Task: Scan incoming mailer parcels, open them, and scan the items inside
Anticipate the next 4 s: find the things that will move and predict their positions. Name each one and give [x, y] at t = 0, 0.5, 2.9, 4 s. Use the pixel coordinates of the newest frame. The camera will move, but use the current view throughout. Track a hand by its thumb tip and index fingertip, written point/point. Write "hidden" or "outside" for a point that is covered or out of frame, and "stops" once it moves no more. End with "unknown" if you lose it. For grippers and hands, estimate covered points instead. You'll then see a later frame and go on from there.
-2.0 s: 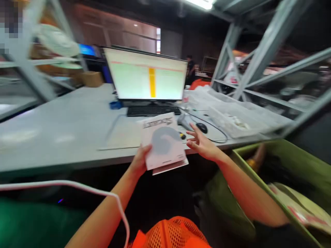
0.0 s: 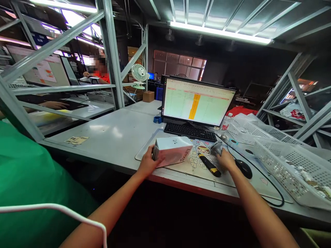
right hand: [217, 155]/[221, 151] [204, 140]/[205, 137] outside [238, 167]/[240, 162]

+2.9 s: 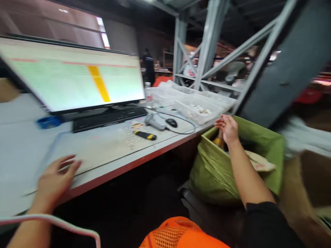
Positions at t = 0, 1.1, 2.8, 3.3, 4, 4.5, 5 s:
right hand: [221, 115]/[219, 116] [168, 126]/[168, 121] unknown

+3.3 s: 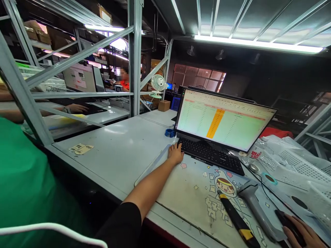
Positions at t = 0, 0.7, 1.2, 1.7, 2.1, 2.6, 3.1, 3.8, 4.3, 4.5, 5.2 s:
black computer mouse: hidden [288, 224] [296, 228] [296, 227] [297, 227] [294, 225] [295, 226] stops

